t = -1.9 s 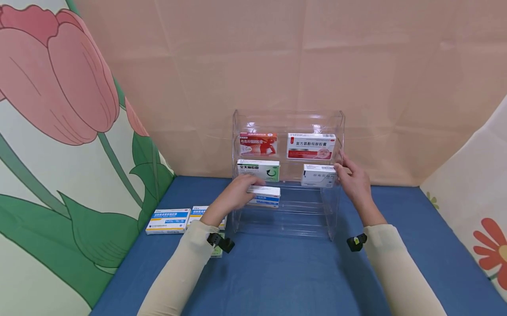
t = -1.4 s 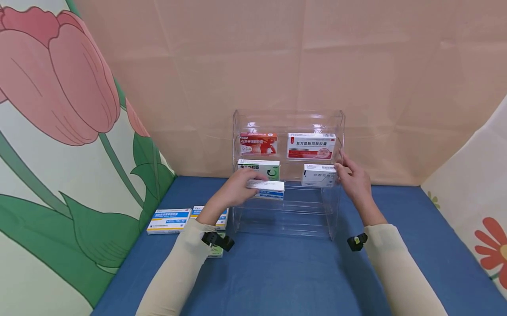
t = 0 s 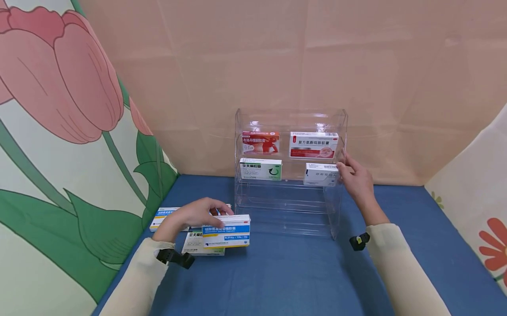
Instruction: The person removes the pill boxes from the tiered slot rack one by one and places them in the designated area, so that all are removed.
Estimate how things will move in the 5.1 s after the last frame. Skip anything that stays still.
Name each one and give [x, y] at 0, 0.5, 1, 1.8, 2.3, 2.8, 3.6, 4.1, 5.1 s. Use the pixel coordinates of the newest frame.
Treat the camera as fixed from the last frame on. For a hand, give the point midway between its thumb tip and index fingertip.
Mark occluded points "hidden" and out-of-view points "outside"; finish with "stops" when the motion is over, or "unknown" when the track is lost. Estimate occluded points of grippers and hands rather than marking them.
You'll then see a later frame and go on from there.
blue, white and yellow pill box: [226, 231] [199, 239] [179, 241] [155, 247] stops
left hand: [225, 221] [198, 225] [179, 226] [156, 232] [156, 232] [161, 228] [196, 205] [220, 195] [262, 185]

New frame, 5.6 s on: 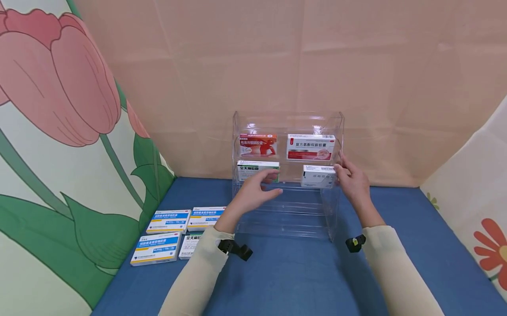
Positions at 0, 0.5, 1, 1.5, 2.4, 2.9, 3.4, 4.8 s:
small white pill box: [318, 176] [318, 176] [318, 176] [318, 176] [318, 176] [317, 173] [315, 166] [292, 203]
left hand: [278, 182] [292, 175] [299, 172] [303, 170] [305, 171] [303, 167] [301, 161] [279, 197]

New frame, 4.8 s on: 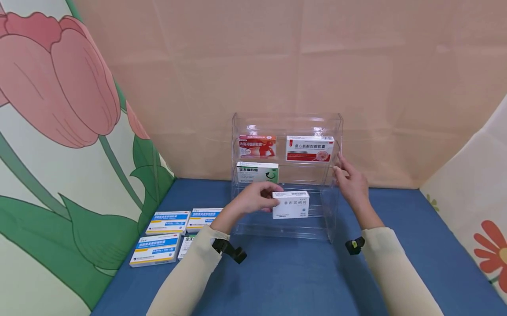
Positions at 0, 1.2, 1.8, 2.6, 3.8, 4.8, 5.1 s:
small white pill box: [291, 205] [267, 233] [259, 241] [255, 253] stops
left hand: [278, 199] [256, 223] [248, 230] [245, 241] [239, 232] [235, 185] [238, 177]

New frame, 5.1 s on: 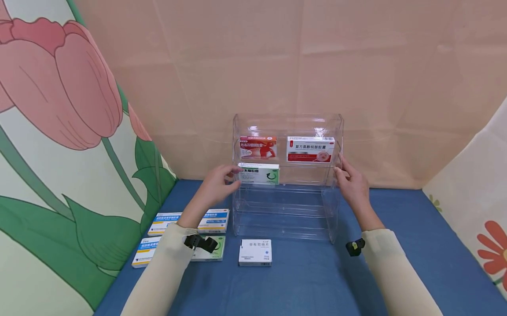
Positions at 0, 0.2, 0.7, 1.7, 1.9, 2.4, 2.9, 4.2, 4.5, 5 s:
white and green pill box: [258, 174] [258, 174] [258, 174] [258, 175] [258, 176] [264, 175] [268, 169] [279, 208] [282, 212] [288, 220]
left hand: [238, 177] [242, 173] [248, 166] [251, 169] [252, 170] [258, 170] [261, 167] [273, 202] [277, 206] [282, 213]

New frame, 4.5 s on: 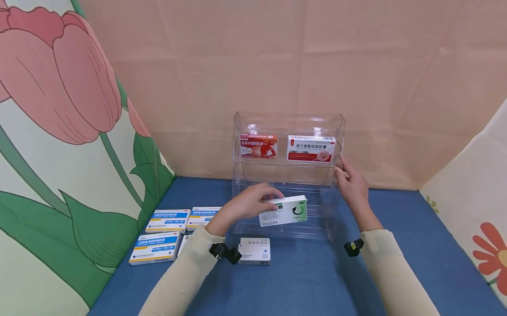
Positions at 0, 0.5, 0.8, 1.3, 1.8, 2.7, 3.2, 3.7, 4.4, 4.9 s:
white and green pill box: [283, 211] [288, 219] [292, 226] [296, 237] [300, 244] [303, 253] stops
left hand: [277, 205] [282, 212] [286, 217] [291, 229] [295, 235] [298, 243] [298, 243] [297, 245] [294, 213] [292, 188]

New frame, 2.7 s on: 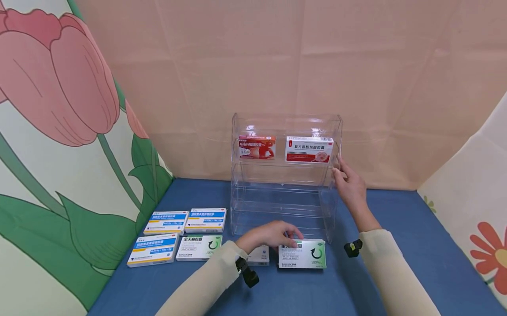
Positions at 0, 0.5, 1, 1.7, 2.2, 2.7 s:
left hand: [297, 244] [296, 244] [295, 245] [292, 214] [291, 189] [288, 162]

